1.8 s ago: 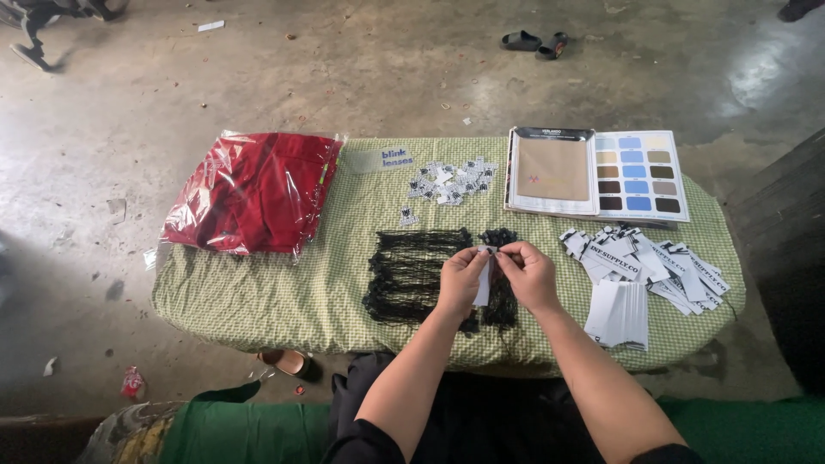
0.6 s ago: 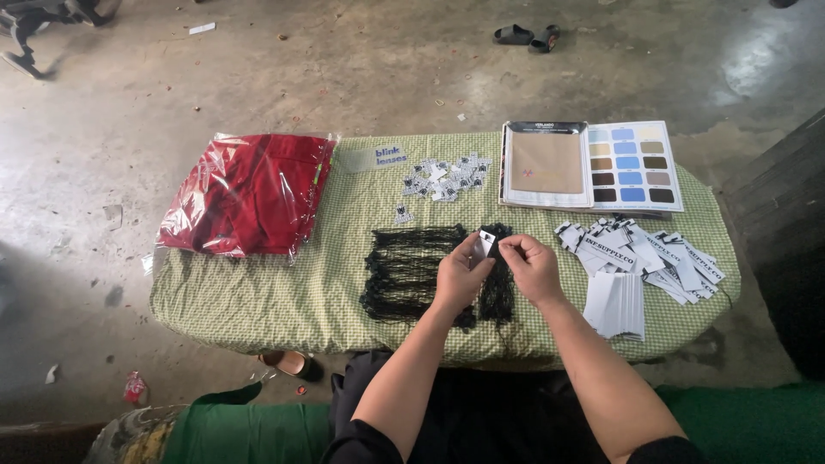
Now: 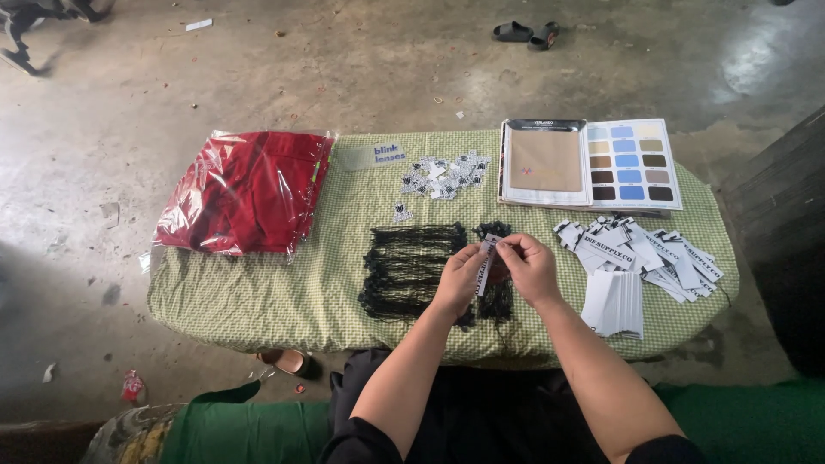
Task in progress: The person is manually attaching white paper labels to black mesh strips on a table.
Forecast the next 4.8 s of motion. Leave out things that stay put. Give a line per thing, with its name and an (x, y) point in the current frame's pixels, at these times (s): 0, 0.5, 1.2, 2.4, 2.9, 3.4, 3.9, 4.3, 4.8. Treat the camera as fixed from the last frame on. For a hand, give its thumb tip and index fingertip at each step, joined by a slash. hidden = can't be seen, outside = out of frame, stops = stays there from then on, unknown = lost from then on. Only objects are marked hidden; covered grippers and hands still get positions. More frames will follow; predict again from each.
left hand: (482, 250)/(493, 245) (478, 251)/(488, 245) (476, 258)/(486, 244) (468, 244)/(472, 242) (466, 244)/(472, 241) (480, 249)/(487, 243) (467, 248)/(477, 256) (469, 243)/(484, 254) (475, 248)/(484, 252)
right hand: (500, 242)/(498, 245) (504, 243)/(498, 249) (489, 251)/(487, 256) (490, 256)/(489, 256) (494, 251)/(490, 255) (485, 256)/(480, 259) (491, 252)/(486, 253) (495, 246)/(492, 248) (492, 252)/(488, 255)

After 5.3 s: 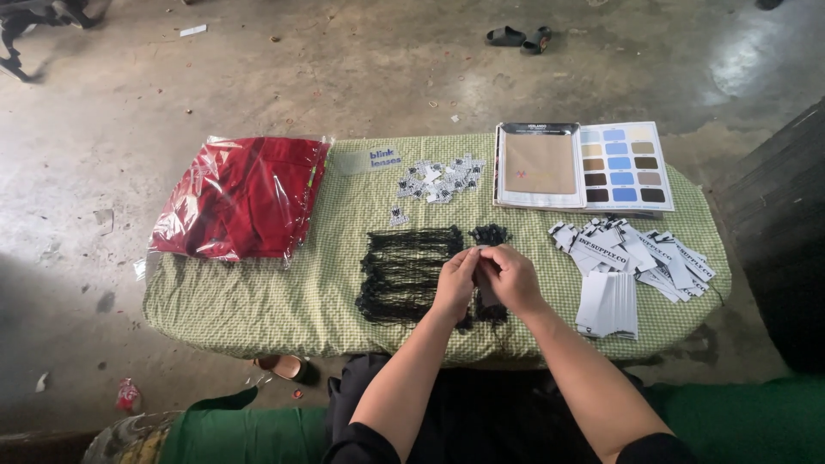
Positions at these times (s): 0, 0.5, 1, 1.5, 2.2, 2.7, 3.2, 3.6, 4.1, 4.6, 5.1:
white paper label with black print: (486, 282) (477, 277) (470, 276) (482, 268) (478, 279) (492, 281) (492, 275) (493, 277) (483, 265) (474, 260) (546, 215)
left hand: (475, 245)/(488, 250) (466, 246)/(478, 247) (467, 247)/(475, 255) (480, 257)/(486, 258) (476, 261)/(482, 249) (475, 253)/(478, 251) (480, 256)/(483, 255) (485, 260)/(484, 257) (466, 246)/(467, 244) (458, 240)/(456, 241) (456, 240)/(452, 233)
right hand: (480, 260)/(478, 255) (483, 255)/(489, 254) (482, 259)/(479, 259) (492, 250)/(490, 251) (482, 258)/(479, 257) (486, 258)/(481, 251) (491, 255)/(489, 255) (495, 252)/(497, 253) (492, 257)/(491, 245) (483, 263)/(482, 263) (541, 228)/(548, 225)

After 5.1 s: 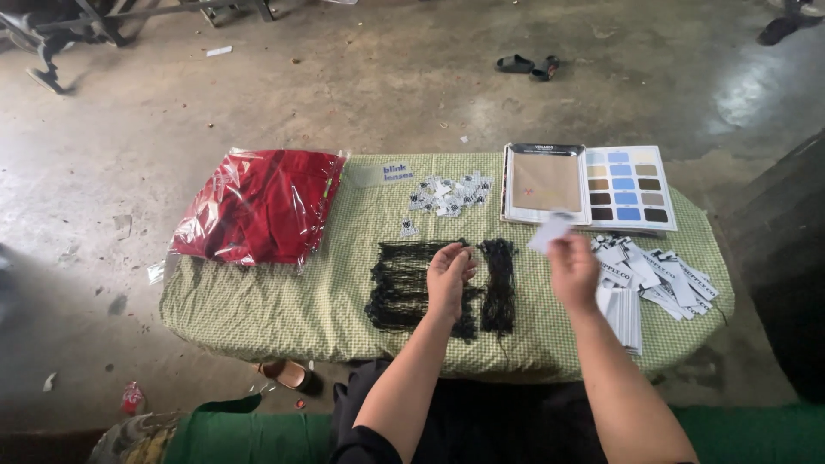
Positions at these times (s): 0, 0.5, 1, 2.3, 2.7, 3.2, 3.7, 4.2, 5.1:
white paper label with black print: (552, 232) (687, 223) (603, 288) (583, 250) stops
white paper label with black print: hidden hidden hidden (609, 316) (592, 312) (584, 312) (610, 313) (609, 312) (537, 288)
left hand: (465, 253)/(461, 246) (467, 255)/(463, 248) (460, 257)/(458, 250) (453, 257)/(453, 251) (456, 257)/(455, 252) (455, 258)/(455, 252) (457, 256)/(457, 251) (457, 257)/(457, 251) (509, 313)/(517, 261)
right hand: (547, 243)/(554, 241) (684, 235)/(687, 235) (610, 286)/(613, 287) (615, 292)/(616, 292) (599, 300)/(605, 296) (588, 300)/(594, 291) (612, 293)/(613, 286) (627, 295)/(623, 288) (542, 266)/(539, 255)

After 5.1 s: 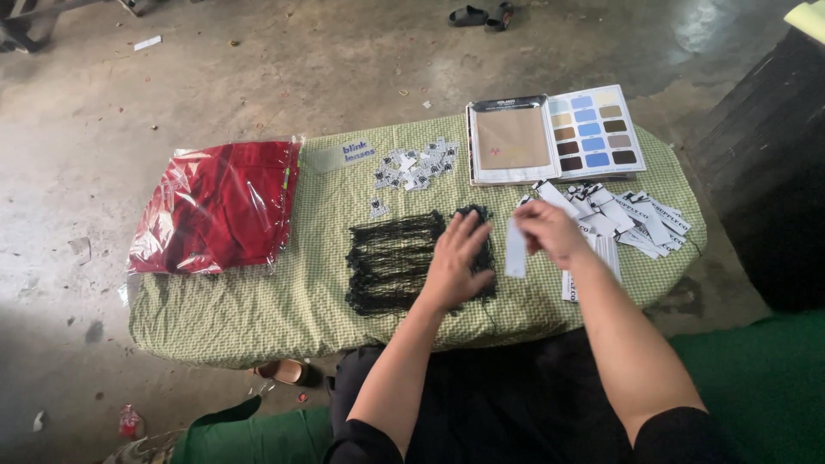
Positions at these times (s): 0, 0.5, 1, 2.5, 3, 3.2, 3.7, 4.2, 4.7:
white paper label with black print: (516, 247) (414, 238) (421, 235) (450, 240) (405, 231) (418, 231) (446, 234) (439, 234) (446, 240)
left hand: (491, 277)/(492, 224) (419, 230)/(426, 223) (429, 225)/(439, 225) (472, 243)/(472, 240) (425, 222)/(425, 219) (440, 226)/(439, 227) (471, 235)/(466, 238) (464, 232)/(461, 236) (435, 223)/(453, 224)
right hand: (518, 224)/(514, 214) (509, 217)/(503, 207) (511, 228)/(514, 236) (475, 350)/(474, 347) (525, 266)/(523, 273) (533, 238)/(538, 253) (459, 243)/(453, 229) (461, 240)/(456, 230) (474, 223)/(471, 229)

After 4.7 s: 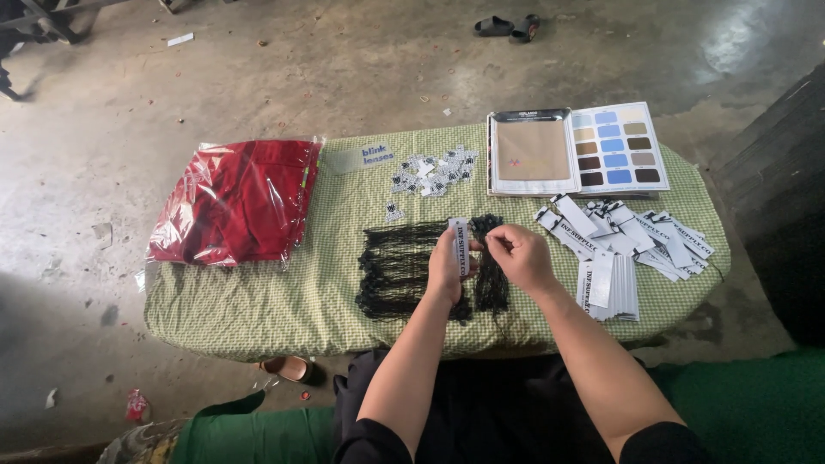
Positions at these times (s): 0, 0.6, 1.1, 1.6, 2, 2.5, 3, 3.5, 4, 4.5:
white paper label with black print: (460, 247) (476, 246) (479, 248) (480, 265) (474, 269) (477, 274) (478, 275) (480, 258) (451, 247) (474, 259)
left hand: (450, 230)/(469, 232) (476, 242)/(488, 241) (480, 252)/(485, 239) (489, 240)/(495, 245) (484, 249)/(489, 253) (474, 243)/(480, 251) (488, 243)/(487, 239) (484, 255)/(491, 250) (448, 229)/(459, 224) (482, 245)/(485, 249)
right hand: (490, 233)/(487, 238) (491, 229)/(491, 235) (492, 234)/(493, 234) (495, 243)/(498, 243) (488, 251)/(488, 250) (480, 253)/(477, 261) (479, 247)/(482, 253) (498, 232)/(497, 240) (518, 244)/(527, 254) (489, 241)/(479, 228)

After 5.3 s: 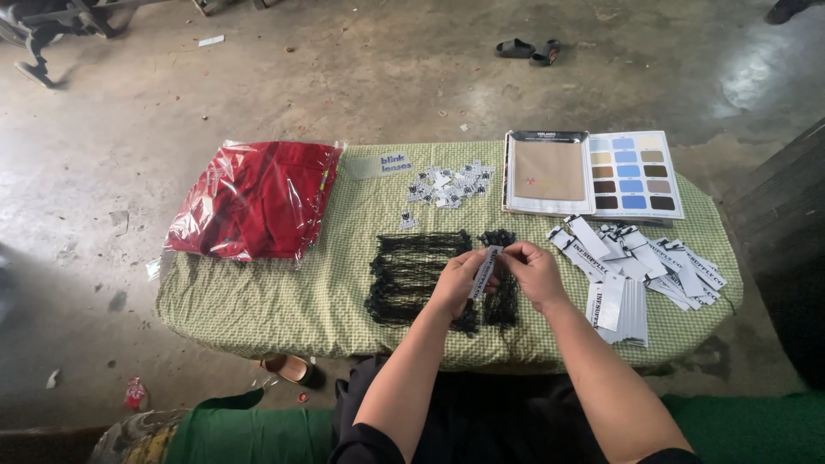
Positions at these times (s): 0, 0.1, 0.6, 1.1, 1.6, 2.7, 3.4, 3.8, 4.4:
white paper label with black print: (483, 272) (484, 274) (487, 257) (484, 260) (490, 271) (483, 258) (492, 267) (495, 260) (489, 270)
left hand: (483, 252)/(494, 255) (489, 254)/(497, 253) (495, 257)/(486, 245) (492, 259)/(487, 250) (486, 252)/(499, 257) (493, 255)/(485, 240) (492, 257)/(498, 251) (493, 261)/(492, 251) (484, 251)/(489, 245)

